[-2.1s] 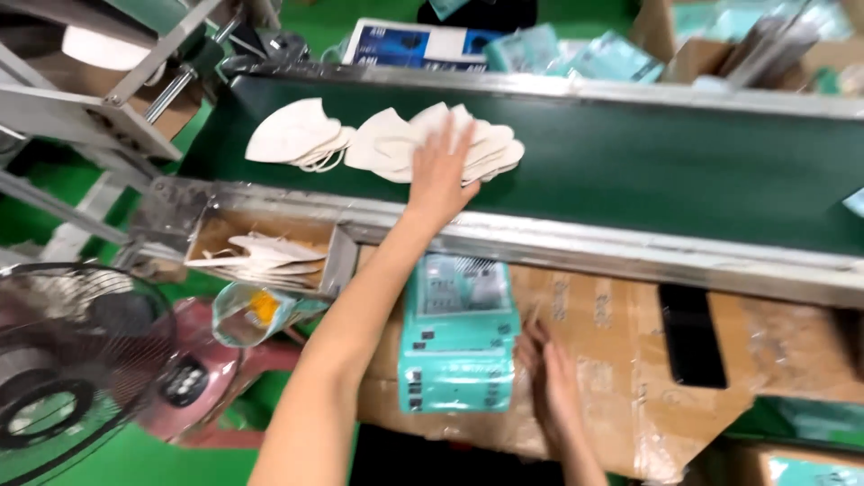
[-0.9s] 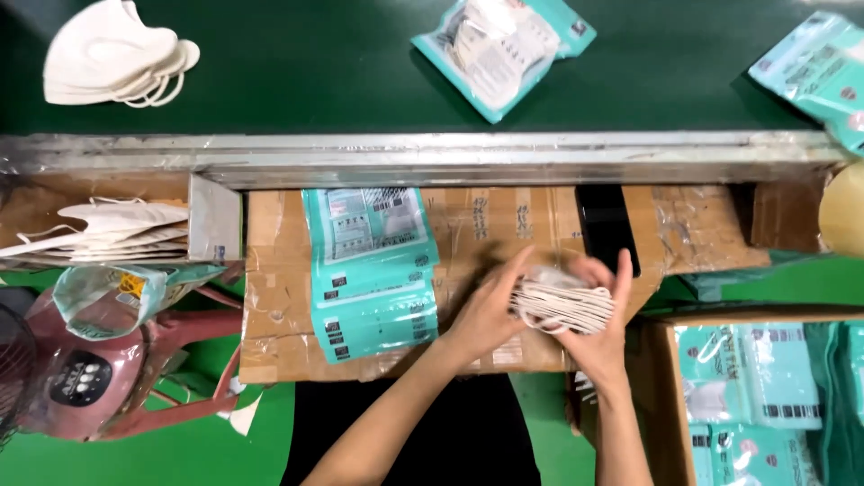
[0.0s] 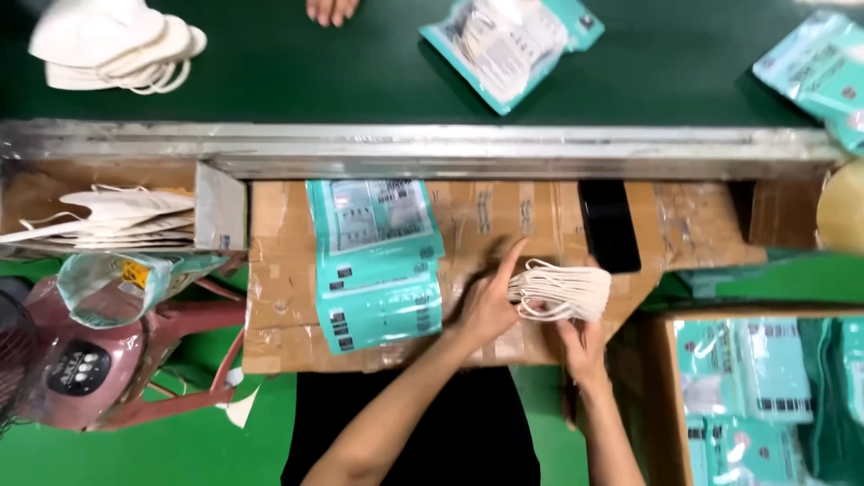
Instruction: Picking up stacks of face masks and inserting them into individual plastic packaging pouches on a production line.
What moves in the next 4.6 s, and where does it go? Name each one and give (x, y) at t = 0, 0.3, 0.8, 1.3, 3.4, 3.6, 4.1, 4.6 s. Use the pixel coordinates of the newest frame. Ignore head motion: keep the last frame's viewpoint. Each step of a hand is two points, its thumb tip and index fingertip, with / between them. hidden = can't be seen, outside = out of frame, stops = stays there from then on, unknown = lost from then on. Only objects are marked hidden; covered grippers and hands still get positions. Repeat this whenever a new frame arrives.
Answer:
stack of white face masks: (560, 292) (566, 281) (451, 272) (438, 287) hidden hidden hidden hidden
teal plastic mask pouch: (374, 229) (374, 229) (366, 231) (413, 220) (452, 339) (453, 337) (627, 86) (627, 86)
left hand: (544, 306)/(523, 236) (475, 308)/(486, 283) (382, 264)/(391, 250) (400, 295)/(402, 285) (396, 325)/(400, 316) (404, 314)/(403, 308) (389, 269)/(356, 226) (357, 275)/(338, 247)
right hand: (558, 311)/(577, 272) (587, 300)/(592, 283) (481, 257)/(478, 242) (444, 279)/(458, 263) (511, 337)/(516, 338) (492, 348)/(502, 342) (546, 250)/(560, 233) (492, 253)/(505, 224)

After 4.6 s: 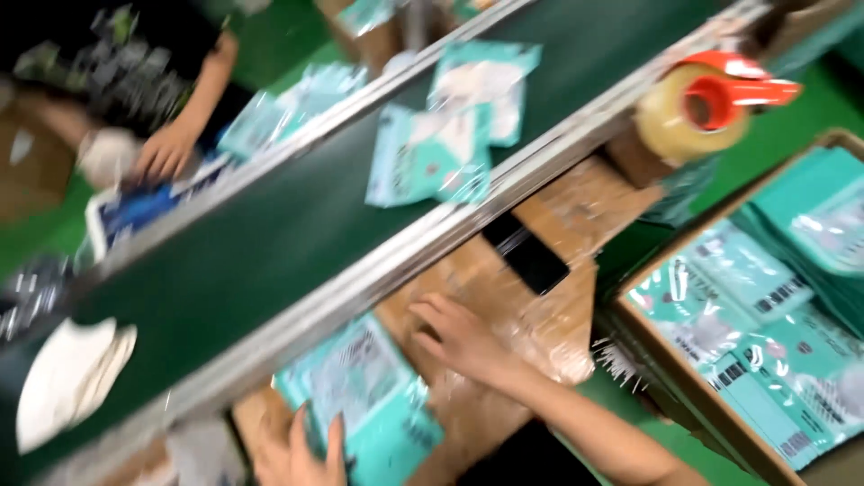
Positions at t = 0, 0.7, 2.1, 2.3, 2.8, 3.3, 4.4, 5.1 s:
stack of white face masks: (72, 378) (72, 378) (72, 378) (72, 378) (72, 378) (188, 286) (469, 331) (476, 346)
left hand: (339, 412)/(311, 398) (567, 182)/(570, 117) (563, 162)/(567, 105) (557, 184)/(551, 150) (398, 409)/(387, 384) (185, 326)/(146, 300) (473, 369)/(406, 308) (491, 366)/(448, 314)
right hand: (422, 329)/(416, 301) (769, 64)/(807, 88) unknown

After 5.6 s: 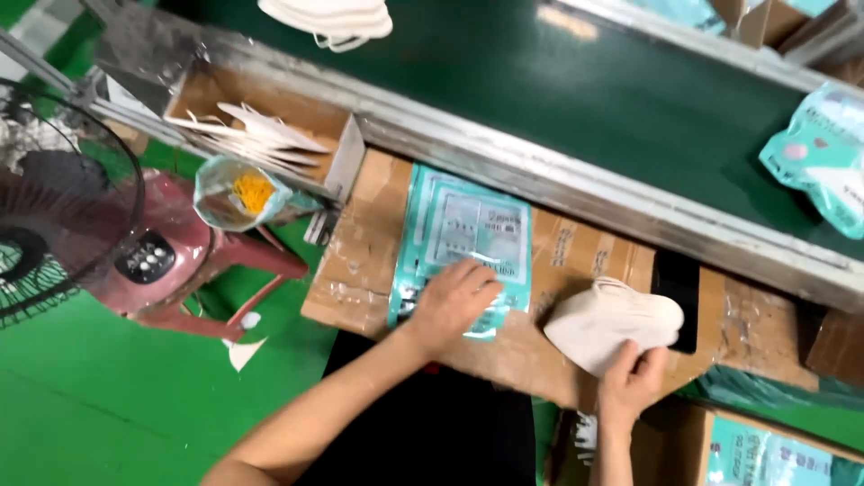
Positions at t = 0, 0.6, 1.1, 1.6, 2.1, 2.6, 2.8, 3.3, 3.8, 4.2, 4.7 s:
stack of white face masks: (612, 327) (504, 292) (513, 284) (501, 258) (541, 275) (541, 308) hidden hidden hidden hidden hidden
teal plastic mask pouch: (470, 240) (461, 221) (500, 221) (451, 192) (539, 276) (528, 311) (524, 344) (517, 346) (794, 157) stops
stack of white face masks: (328, 18) (328, 18) (328, 18) (328, 18) (328, 18) (328, 18) (328, 18) (328, 18) (452, 41) (620, 203) (612, 341)
left hand: (493, 310)/(503, 289) (474, 277)/(486, 262) (493, 287)/(498, 275) (472, 266)/(470, 248) (521, 343)/(528, 317) (478, 293)/(480, 279) (487, 299)/(488, 295) (520, 323)/(521, 314) (504, 96)/outside (618, 259)/(650, 237) (582, 368)/(594, 270)
right hand: (628, 339)/(638, 328) (537, 283)/(539, 265) (526, 278)/(543, 274) (531, 292)/(532, 276) (565, 317)/(572, 301) (597, 316)/(603, 303) (608, 318)/(609, 306) (568, 332)/(572, 335) (685, 209)/(749, 179) (651, 291)/(706, 254) (594, 359)/(667, 317)

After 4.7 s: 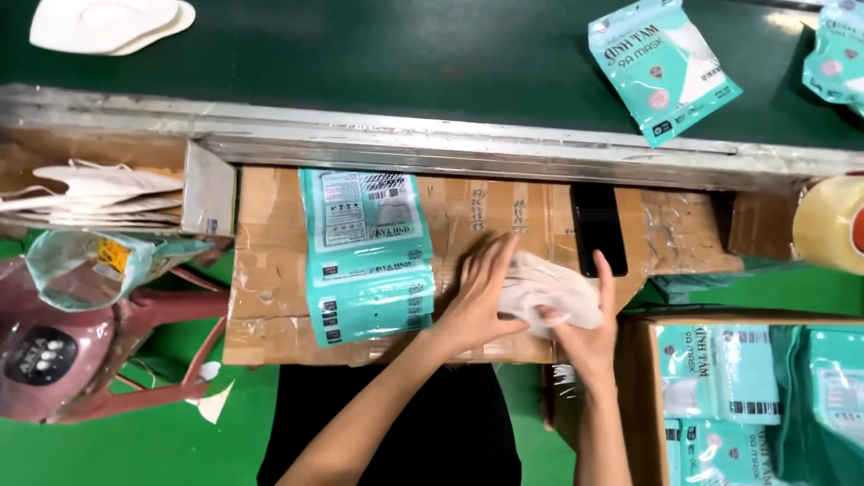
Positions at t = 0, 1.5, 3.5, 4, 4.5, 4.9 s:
stack of white face masks: (547, 293) (423, 272) hidden hidden hidden hidden
teal plastic mask pouch: (365, 223) (339, 224) (478, 298) (471, 328) (465, 354) (654, 116)
left hand: (528, 328)/(510, 231) (371, 264)/(374, 259) unknown
right hand: (536, 316)/(592, 253) (462, 257)/(458, 242) (496, 317)/(504, 300) unknown

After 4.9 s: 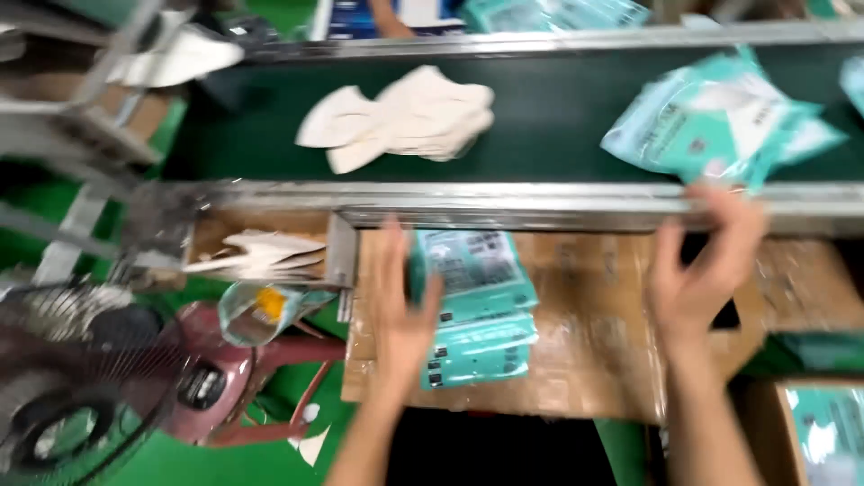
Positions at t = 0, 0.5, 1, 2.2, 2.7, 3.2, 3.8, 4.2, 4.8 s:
stack of white face masks: (405, 119) (461, 81) (661, 241) (634, 316) (620, 284) (533, 303) (549, 295) (550, 266) (566, 300)
teal plastic mask pouch: (470, 274) (470, 274) (470, 274) (470, 274) (482, 245) (487, 242) (511, 241) (548, 255) (564, 295)
left hand: (437, 266)/(408, 225) (439, 115)/(446, 70) (573, 236)/(612, 215) (612, 339)/(593, 279) (491, 277)/(496, 267) (493, 274)/(498, 261) (528, 302)/(524, 286) (557, 326)/(554, 307) (527, 301)/(529, 285)
right hand: (671, 220)/(697, 197) (645, 343)/(655, 324) (653, 292)/(721, 246) (636, 348)/(652, 323) (644, 296)/(655, 278) (544, 286)/(546, 275) (567, 280)/(587, 258) (572, 309)/(565, 301) (615, 301)/(630, 281)

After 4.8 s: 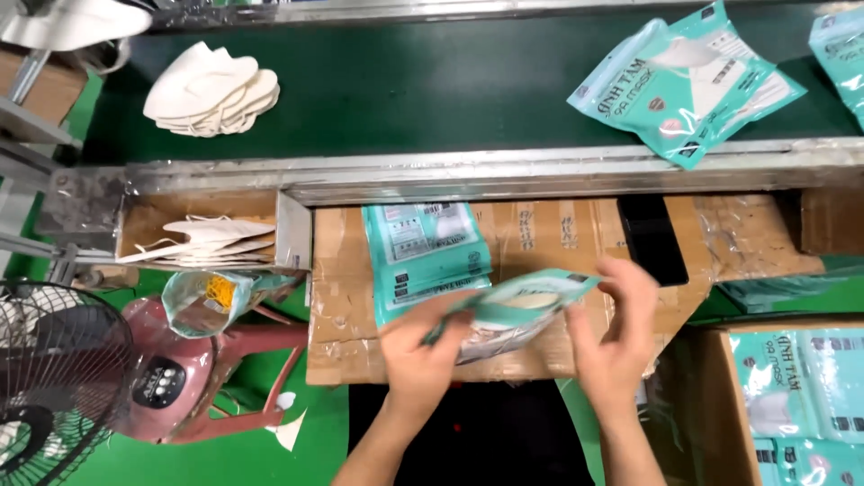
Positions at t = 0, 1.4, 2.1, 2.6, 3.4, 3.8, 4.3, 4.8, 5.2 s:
stack of white face masks: (513, 313) (530, 291) hidden hidden hidden hidden hidden hidden hidden
teal plastic mask pouch: (510, 311) (534, 280) outside stops
stack of white face masks: (211, 89) (211, 89) (411, 75) (598, 293) (604, 328) (595, 319) (590, 290) (469, 310) (483, 317)
teal plastic mask pouch: (427, 247) (427, 247) (427, 247) (427, 247) (427, 247) (427, 247) (393, 286) (365, 296) (327, 321)
left hand: (476, 313)/(477, 295) (477, 250)/(479, 214) (399, 107)/(407, 76) (574, 327)/(556, 251) (585, 358)/(568, 274) (565, 334)/(552, 272) (430, 286)/(433, 277) (436, 291)/(437, 279) (465, 341)/(464, 318)
right hand: (564, 304)/(577, 284) (598, 260)/(599, 250) (616, 273)/(627, 250) (579, 313)/(617, 262) (583, 348)/(655, 278) (590, 339)/(608, 301) (617, 288)/(610, 267) (493, 281)/(487, 265) (509, 302)/(517, 285)

